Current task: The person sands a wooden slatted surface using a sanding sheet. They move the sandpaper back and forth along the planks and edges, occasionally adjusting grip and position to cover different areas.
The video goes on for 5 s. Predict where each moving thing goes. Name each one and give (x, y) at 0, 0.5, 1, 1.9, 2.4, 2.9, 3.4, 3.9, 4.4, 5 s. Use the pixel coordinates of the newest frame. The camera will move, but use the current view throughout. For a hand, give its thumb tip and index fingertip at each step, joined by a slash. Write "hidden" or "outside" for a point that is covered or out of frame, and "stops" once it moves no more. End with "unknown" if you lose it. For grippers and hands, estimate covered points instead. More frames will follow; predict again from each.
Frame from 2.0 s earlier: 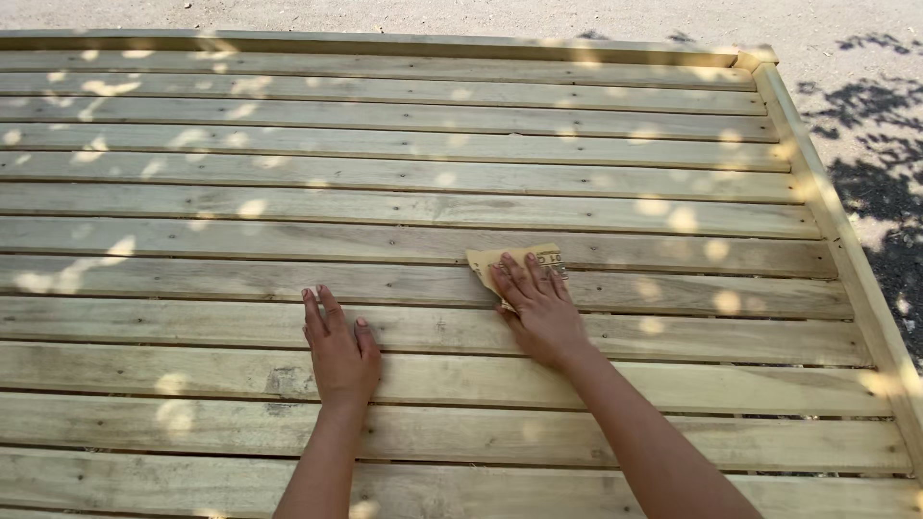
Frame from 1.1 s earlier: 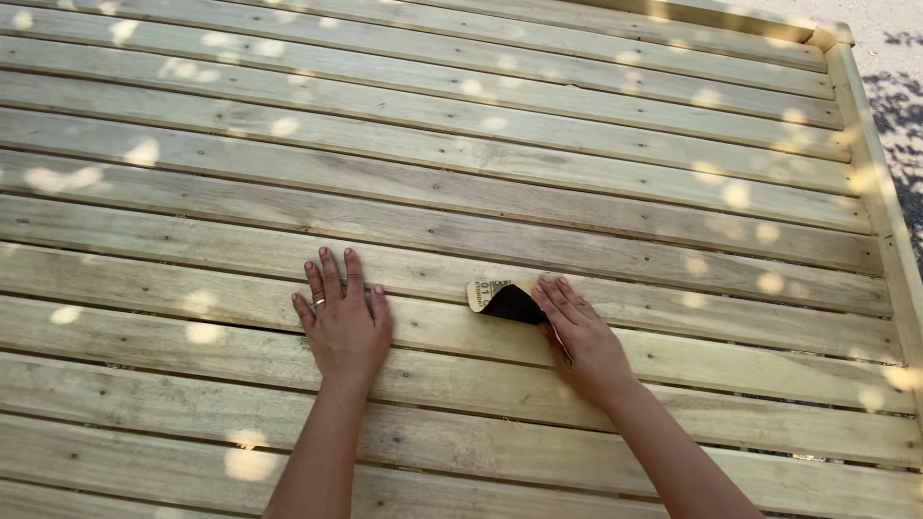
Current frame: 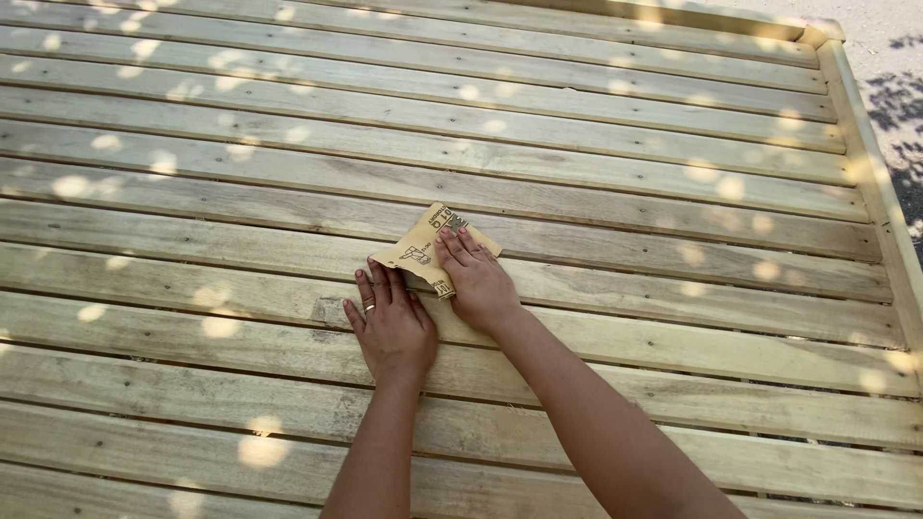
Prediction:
tan and black sandpaper sheet: (438, 249) (438, 252) (606, 261) (455, 258) (642, 266) (733, 283) (466, 275) (622, 296) (761, 283) (638, 232)
left hand: (411, 293)/(385, 260) (422, 291)/(392, 257) (418, 291)/(392, 254) (422, 294)/(389, 259) (412, 296)/(384, 260) (399, 302)/(372, 264) (391, 302)/(366, 267) (458, 287)/(439, 251) (549, 281)/(531, 241) (544, 287)/(528, 245)
right hand: (459, 287)/(441, 240) (460, 294)/(445, 240) (598, 289)/(603, 258) (469, 298)/(446, 260) (609, 291)/(632, 247) (703, 292)/(703, 261) (461, 329)/(443, 288) (597, 334)/(601, 287) (725, 290)/(743, 261) (610, 269)/(622, 224)

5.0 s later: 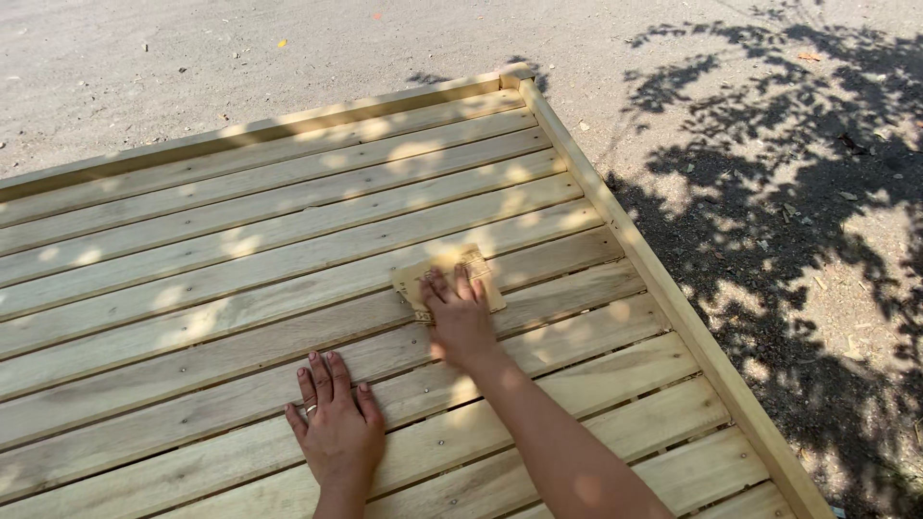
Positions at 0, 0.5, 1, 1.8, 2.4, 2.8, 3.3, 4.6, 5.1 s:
tan and black sandpaper sheet: (447, 284) (486, 261) (546, 257) (571, 255) (511, 286) (513, 283) (540, 253) (518, 284) (526, 286)
left hand: (361, 385)/(330, 351) (356, 390)/(328, 355) (356, 390)/(326, 355) (467, 341)/(439, 301) (469, 337)/(440, 297) (468, 337)/(442, 294) (466, 338)/(440, 297) stops
right hand: (439, 328)/(429, 283) (476, 291)/(474, 254) (525, 293)/(531, 252) (543, 272)/(556, 243) (537, 300)/(526, 265) (525, 315)/(510, 272) (532, 297)/(537, 257) (517, 310)/(517, 265) (528, 305)/(525, 262)

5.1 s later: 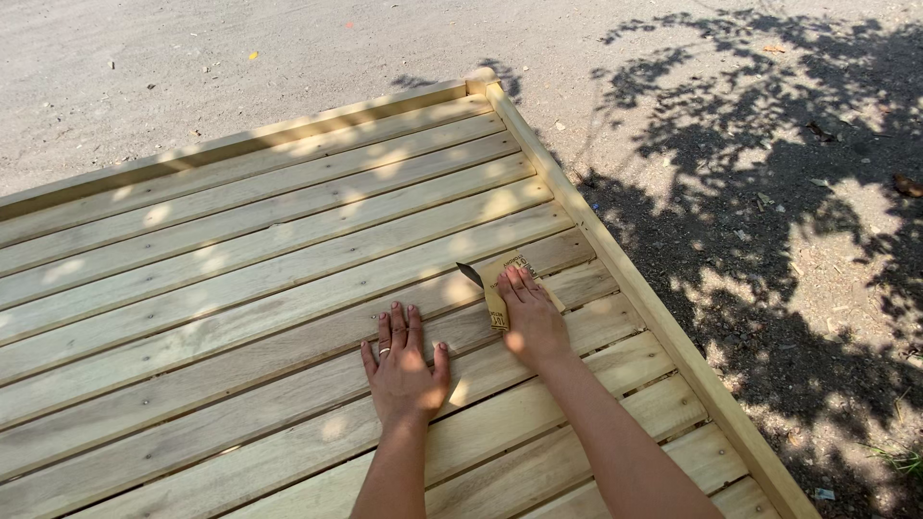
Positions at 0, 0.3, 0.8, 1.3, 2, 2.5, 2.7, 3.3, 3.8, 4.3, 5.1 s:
tan and black sandpaper sheet: (505, 287) (523, 285) (523, 278) (505, 279) (483, 292) (457, 306) (558, 256) (479, 282) (450, 308) (239, 406) (216, 448)
left hand: (439, 348)/(410, 307) (438, 344)/(409, 305) (438, 347)/(409, 307) (438, 346)/(410, 305) (439, 347)/(409, 305) (439, 349)/(406, 307) (441, 348)/(408, 308) (441, 346)/(407, 306) (423, 332)/(395, 292) outside/(126, 493) outside
right hand: (508, 305)/(503, 262) (516, 310)/(517, 260) (526, 299)/(527, 260) (518, 310)/(513, 282) (479, 322)/(469, 285) (476, 321)/(454, 292) (544, 283)/(534, 247) (487, 300)/(475, 267) (463, 323)/(447, 288) (234, 460)/(215, 412) (205, 506)/(181, 451)

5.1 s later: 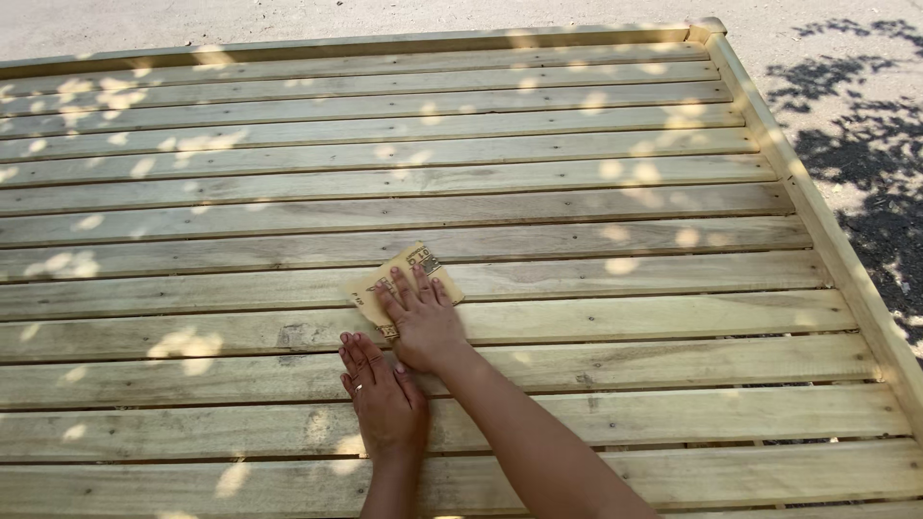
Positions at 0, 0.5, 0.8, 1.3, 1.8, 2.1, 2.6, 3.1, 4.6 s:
tan and black sandpaper sheet: (404, 290) (756, 309) (417, 317) (583, 292) (384, 275) (454, 300) (403, 309) (615, 319) (657, 329)
left hand: (396, 364)/(355, 334) (392, 380)/(352, 352) (377, 383)/(341, 355) (392, 372)/(357, 340) (381, 306)/(380, 285) (465, 336)/(471, 296) (422, 336)/(407, 303) (617, 354)/(621, 314) (667, 366)/(676, 339)
right hand: (389, 328)/(379, 283) (707, 325)/(724, 283) (411, 369)/(397, 317) (571, 315)/(573, 280) (620, 322)/(626, 302) (686, 363)/(685, 328) (686, 363)/(686, 328) (686, 366)/(687, 331) (784, 409)/(833, 388)

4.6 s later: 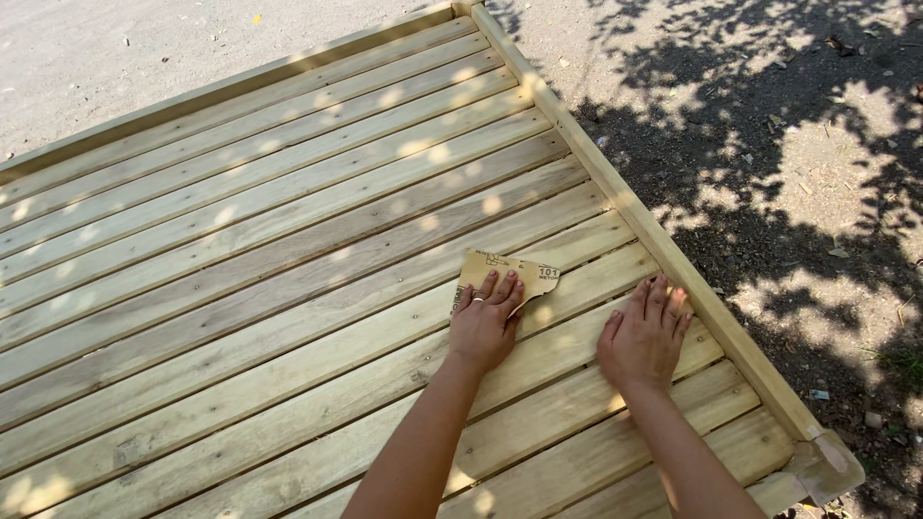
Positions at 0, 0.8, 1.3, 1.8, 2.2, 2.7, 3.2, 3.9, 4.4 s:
tan and black sandpaper sheet: (500, 284) (540, 251) (536, 302) (510, 313) (577, 225) (526, 271) (488, 334) (492, 311) (546, 264)
left hand: (517, 314)/(521, 286) (556, 277)/(558, 251) (547, 342)/(555, 301) (513, 352)/(529, 312) (585, 248)/(592, 219) (533, 301)/(544, 264) (493, 362)/(514, 317) (490, 353)/(508, 306) (556, 298)/(564, 258)
right hand: (616, 312)/(646, 279) (612, 326)/(638, 292) (611, 324)/(638, 288) (614, 325)/(640, 289) (615, 330)/(641, 294) (613, 337)/(642, 299) (611, 328)/(638, 292) stops

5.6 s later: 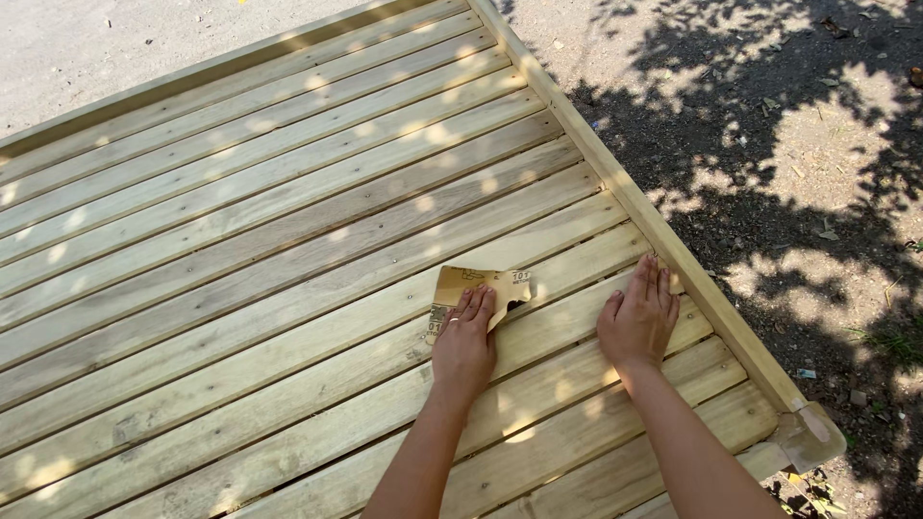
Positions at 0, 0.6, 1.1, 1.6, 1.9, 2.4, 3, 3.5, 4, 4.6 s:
tan and black sandpaper sheet: (476, 298) (583, 249) (155, 447) (529, 313) (222, 435) (381, 335) (274, 386) (281, 370) (470, 298) (339, 337)
left hand: (486, 331)/(489, 292) (597, 274)/(594, 240) (208, 441)/(166, 415) (552, 342)/(554, 300) (261, 445)/(234, 411) (347, 350)/(356, 342) (226, 445)/(204, 430) (229, 456)/(188, 432) (215, 456)/(178, 444) (201, 464)/(164, 454)
right hand: (617, 292)/(648, 254) (620, 280)/(648, 242) (617, 256)/(641, 220) (543, 278)/(554, 225) (470, 320)/(467, 276) (390, 347)/(411, 327) (320, 400)/(274, 385) (315, 390)/(289, 385) (500, 323)/(445, 302) (370, 368)/(331, 346)

